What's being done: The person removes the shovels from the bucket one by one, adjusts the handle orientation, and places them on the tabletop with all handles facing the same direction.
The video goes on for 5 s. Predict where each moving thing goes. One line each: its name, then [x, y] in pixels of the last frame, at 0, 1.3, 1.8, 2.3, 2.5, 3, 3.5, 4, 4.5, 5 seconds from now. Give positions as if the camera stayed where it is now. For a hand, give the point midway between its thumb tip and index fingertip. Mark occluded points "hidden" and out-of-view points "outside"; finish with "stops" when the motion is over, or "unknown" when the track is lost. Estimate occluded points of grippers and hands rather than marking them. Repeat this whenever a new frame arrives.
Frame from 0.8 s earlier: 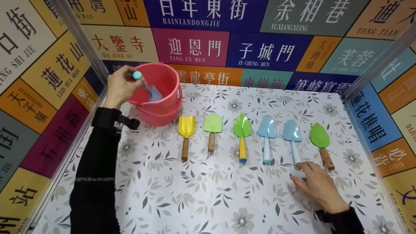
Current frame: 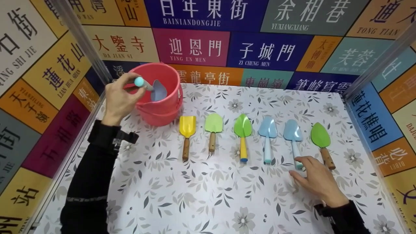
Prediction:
light blue shovel: [152, 88] [233, 136] [239, 139] [246, 135] [244, 132] [237, 143] [235, 147] [228, 139] [182, 134] [163, 144]
left hand: [147, 79] [233, 152] [238, 155] [236, 146] [236, 138] [239, 140] [236, 143] [223, 136] [182, 137] [168, 149]
right hand: [296, 163] [254, 127] [251, 131] [255, 129] [259, 129] [258, 142] [255, 144] [256, 132] [289, 145] [303, 158]

